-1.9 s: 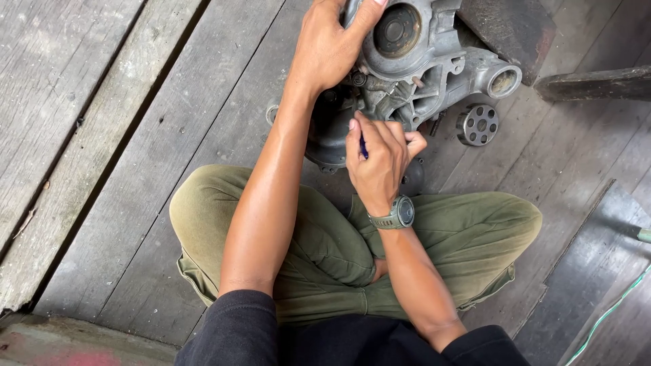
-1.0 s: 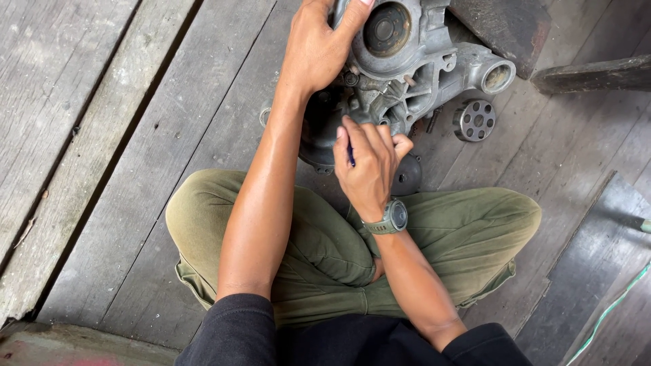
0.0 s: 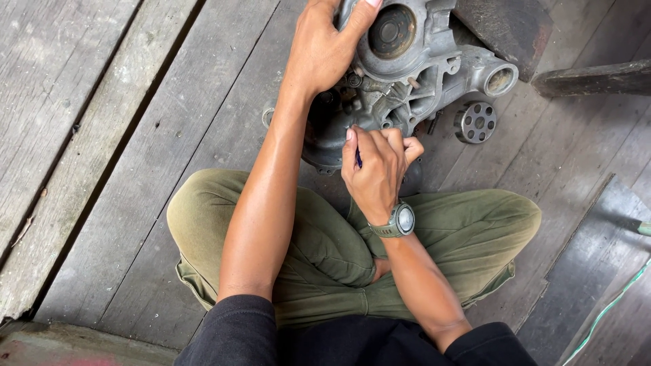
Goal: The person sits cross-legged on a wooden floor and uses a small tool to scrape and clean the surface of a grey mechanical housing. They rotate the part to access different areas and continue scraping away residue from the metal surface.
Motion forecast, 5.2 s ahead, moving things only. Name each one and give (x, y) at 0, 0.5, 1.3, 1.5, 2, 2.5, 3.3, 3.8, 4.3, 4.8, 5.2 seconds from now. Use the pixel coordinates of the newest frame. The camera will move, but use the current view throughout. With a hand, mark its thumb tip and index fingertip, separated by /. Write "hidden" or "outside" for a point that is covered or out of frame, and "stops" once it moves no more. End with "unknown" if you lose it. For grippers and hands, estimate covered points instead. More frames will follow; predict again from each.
toothbrush with blue handle: (357, 156) (363, 157) (363, 160) (361, 159) (351, 159) (346, 158) (335, 161) (339, 166) (341, 168) (341, 167) (348, 163)
left hand: outside/(366, 1) outside/(366, 4) outside outside outside stops
right hand: (353, 133)/(351, 136) (356, 134)/(357, 124) (353, 139)/(353, 130) (350, 135)/(352, 127) (339, 130)/(348, 119) (335, 130)/(347, 121) (331, 141)/(340, 130) (338, 146)/(339, 131) (338, 149)/(337, 131) (338, 148)/(338, 133) (346, 142)/(345, 126)

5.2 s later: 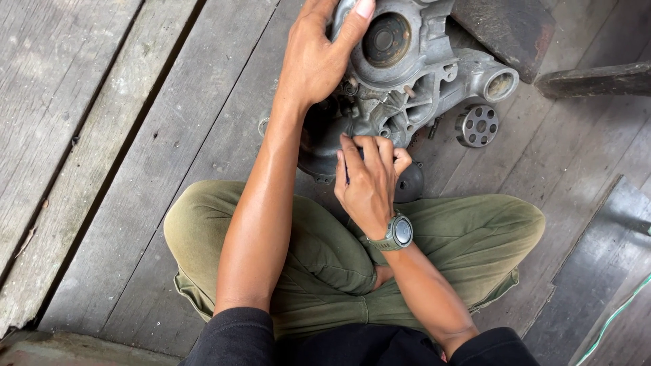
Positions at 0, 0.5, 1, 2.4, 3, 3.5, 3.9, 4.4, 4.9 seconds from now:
grey metal engine housing: (388, 94) (389, 94) (390, 95) (390, 85) (380, 87) (416, 73) (405, 81) (400, 66) (374, 64)
toothbrush with blue handle: (346, 173) (345, 175) (345, 177) (426, 169) (407, 146) (450, 142) (432, 124) (429, 113) (404, 112)
left hand: (366, 6)/outside (364, 6)/outside (366, 8)/(363, 0) outside (341, 7)/outside (175, 55)/outside (268, 58)/(291, 29) (344, 50)/(335, 19) (325, 38)/(309, 20)
right hand: (343, 151)/(342, 135) (344, 152)/(342, 136) (341, 156)/(342, 141) (441, 138)/(420, 130) (392, 130)/(399, 142) (411, 137)/(436, 123) (399, 119)/(446, 61) (394, 111)/(400, 108) (386, 94)/(387, 91)

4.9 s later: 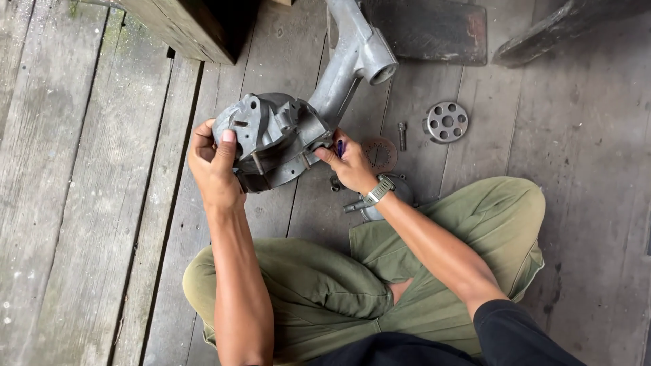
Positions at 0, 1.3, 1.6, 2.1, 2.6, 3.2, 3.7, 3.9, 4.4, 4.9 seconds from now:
grey metal engine housing: (288, 127) (278, 124) (284, 121) (309, 123) (309, 139) (315, 139) (320, 144) (318, 146) (319, 154) (320, 172)
toothbrush with blue handle: (340, 149) (402, 218) (405, 215) (423, 176) (428, 132) (422, 115) (416, 124) (403, 137) (406, 138) (413, 186)
left hand: (229, 130)/(220, 122) (206, 120)/(204, 117) (220, 118)/(215, 115) (266, 116)/(248, 111) (265, 146)/(246, 136) (276, 145)/(256, 132) (300, 154)/(278, 137) (297, 158)/(275, 141) (324, 181)/(285, 145) (357, 208)/(323, 165)
right hand: (315, 143)/(320, 140) (397, 196)/(374, 200) (415, 191)/(382, 204) (431, 161)/(399, 156) (456, 139)/(442, 138) (447, 138)/(440, 130) (425, 141)/(414, 135) (415, 151)/(406, 149) (418, 156)/(411, 147) (423, 186)/(416, 179)

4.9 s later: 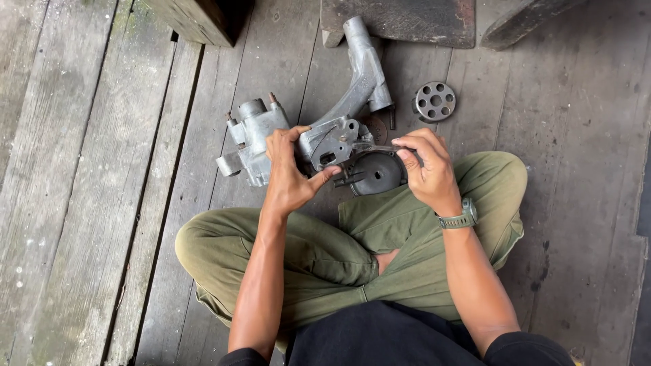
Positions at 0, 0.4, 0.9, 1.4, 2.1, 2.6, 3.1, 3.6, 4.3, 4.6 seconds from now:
toothbrush with blue handle: (392, 148) (389, 152) (377, 158) (393, 150) (385, 152) (363, 166) (371, 159) (377, 161) (392, 152) (390, 151)
left hand: (340, 171)/(308, 128) (352, 176)/(323, 135) (352, 175)/(325, 132) (350, 180)/(327, 131) (346, 183)/(330, 131) (302, 158)/(312, 124) (311, 143)/(313, 126) (311, 143)/(307, 150) stops
right hand: (401, 148)/(394, 142) (399, 153)/(396, 148) (385, 156)/(381, 154) (402, 148)/(398, 145) (395, 151)/(392, 145) (372, 165)/(368, 160) (384, 156)/(377, 153) (389, 159)/(385, 155) (401, 149)/(398, 146) (400, 149)/(394, 142)

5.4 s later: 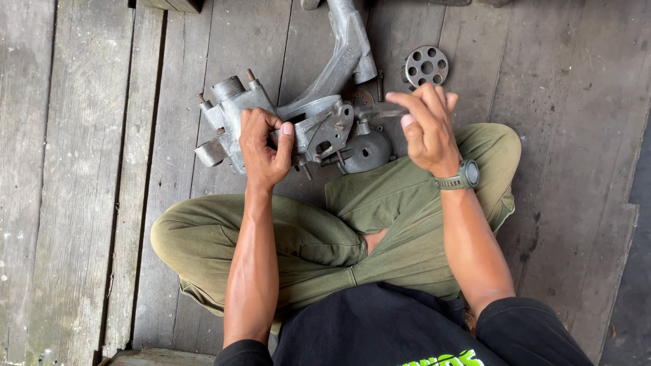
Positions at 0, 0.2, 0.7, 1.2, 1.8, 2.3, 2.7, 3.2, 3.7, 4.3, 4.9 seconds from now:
toothbrush with blue handle: (393, 113) (378, 116) (373, 117) (387, 112) (385, 122) (383, 124) (383, 120) (351, 121) (370, 103) (362, 118) (371, 106)
right hand: (408, 116)/(387, 98) (393, 113)/(385, 95) (380, 116)/(378, 113) (394, 111)/(391, 108) (391, 119)/(392, 115) (389, 123)/(391, 119) (393, 117)/(395, 113) (354, 119)/(357, 114) (379, 99)/(382, 99) (367, 114)/(368, 110) (378, 103)/(379, 101)

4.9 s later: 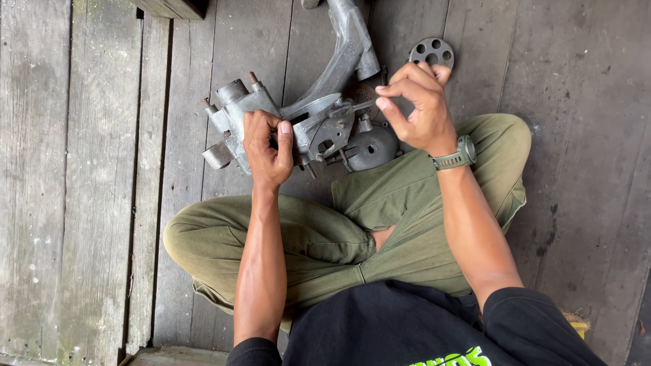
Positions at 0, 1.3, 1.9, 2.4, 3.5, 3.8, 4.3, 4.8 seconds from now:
toothbrush with blue handle: (371, 103) (355, 107) (365, 99) (373, 87) (347, 116) (349, 124) (351, 118) (365, 106)
right hand: (378, 99)/(379, 98) (361, 102)/(361, 97) (371, 93)/(374, 88) (383, 77)/(386, 79) (351, 109)/(354, 104) (353, 117)/(356, 113) (357, 111)/(361, 107) (372, 101)/(374, 100)

